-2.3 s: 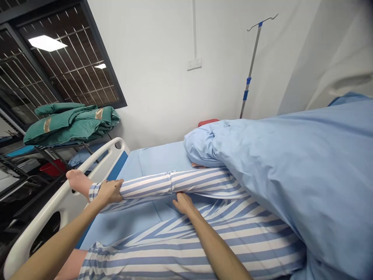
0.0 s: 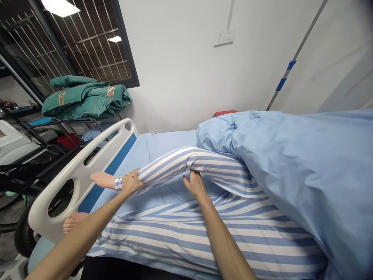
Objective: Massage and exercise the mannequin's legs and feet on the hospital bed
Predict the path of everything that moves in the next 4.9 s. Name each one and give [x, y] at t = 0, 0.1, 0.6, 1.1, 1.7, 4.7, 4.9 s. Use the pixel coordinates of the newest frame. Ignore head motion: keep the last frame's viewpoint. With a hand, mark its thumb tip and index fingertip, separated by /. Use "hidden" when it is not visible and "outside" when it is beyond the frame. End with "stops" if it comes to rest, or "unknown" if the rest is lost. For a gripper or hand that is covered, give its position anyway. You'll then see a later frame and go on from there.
mannequin leg in striped pajamas: [186, 159] [191, 154] [200, 148] [181, 168] [180, 175] [174, 184] [174, 184]
left hand: [144, 183]/[141, 175] [153, 183]/[149, 175] [164, 181]/[160, 172] [128, 181]/[132, 172] [126, 178]/[131, 171] [112, 186]/[103, 185] [119, 218]/[127, 203]
right hand: [186, 176]/[188, 169] [189, 172]/[191, 164] [196, 164]/[196, 158] [183, 186]/[185, 178] [184, 195]/[183, 184] [160, 197]/[159, 188] [172, 243]/[171, 242]

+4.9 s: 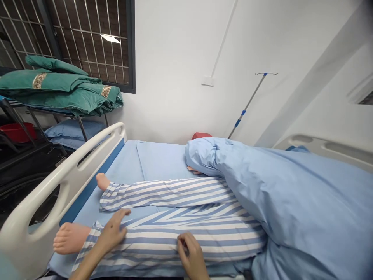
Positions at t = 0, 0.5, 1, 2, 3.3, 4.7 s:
mannequin leg in striped pajamas: [165, 239] [170, 241] [188, 232] [203, 229] [212, 226] [192, 231]
left hand: [119, 226]/[127, 210] [108, 244]/[120, 229] [111, 232]/[122, 218] unknown
right hand: [179, 242]/[177, 242] [182, 273]/[178, 264] [209, 271]/[201, 256] [243, 277]/[225, 256] [253, 272]/[248, 279] [223, 266]/[221, 273]

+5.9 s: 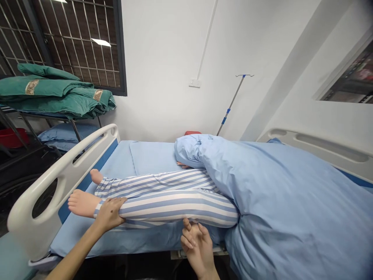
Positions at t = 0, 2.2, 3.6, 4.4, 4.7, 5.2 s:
mannequin leg in striped pajamas: [174, 207] [163, 216] [161, 221] stops
left hand: [120, 215]/[128, 201] [101, 211]/[111, 203] [86, 233]/[84, 220] [78, 233]/[79, 233] [82, 232]/[82, 238] [77, 234]/[72, 237]
right hand: [196, 223]/[193, 224] [167, 234]/[166, 235] [121, 212]/[121, 208] [124, 198]/[123, 197] [141, 210]/[140, 208] [161, 211]/[160, 211]

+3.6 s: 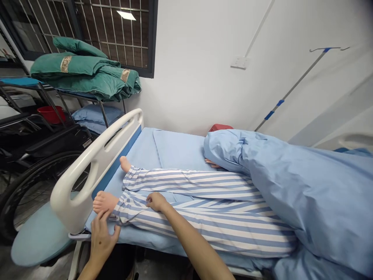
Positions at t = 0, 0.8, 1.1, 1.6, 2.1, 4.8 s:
left hand: [117, 223]/[115, 209] [109, 220]/[110, 219] [113, 220]/[112, 224] [108, 221]/[103, 222] [146, 208]/[148, 208] [111, 195]/[112, 195]
right hand: [148, 206]/[148, 201] [152, 191]/[150, 190] [173, 211]/[171, 207] [196, 218]/[193, 215] [196, 218]/[193, 216] [126, 182]/[129, 177]

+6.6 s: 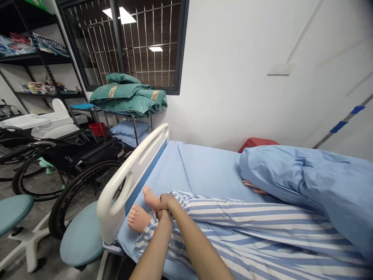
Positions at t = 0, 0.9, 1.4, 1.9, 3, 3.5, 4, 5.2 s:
mannequin leg in striped pajamas: [226, 213] [227, 205] [225, 207] [222, 211] [226, 211] [227, 212] [227, 215] [212, 212]
left hand: [135, 209]/[140, 212] [171, 186]/[173, 190] unknown
right hand: [156, 213]/[160, 202] [161, 193]/[165, 187] [160, 198]/[163, 186] [159, 208]/[162, 198] stops

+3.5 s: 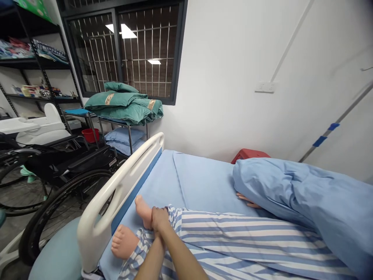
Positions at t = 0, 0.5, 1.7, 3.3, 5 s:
mannequin leg in striped pajamas: [221, 230] [221, 233] [206, 230] [222, 235] [222, 235]
mannequin leg in striped pajamas: [219, 270] [219, 270] [219, 270] outside outside
left hand: [122, 230]/[123, 236] [121, 232]/[127, 232] [149, 211]/[151, 205] [135, 277]/[135, 269] unknown

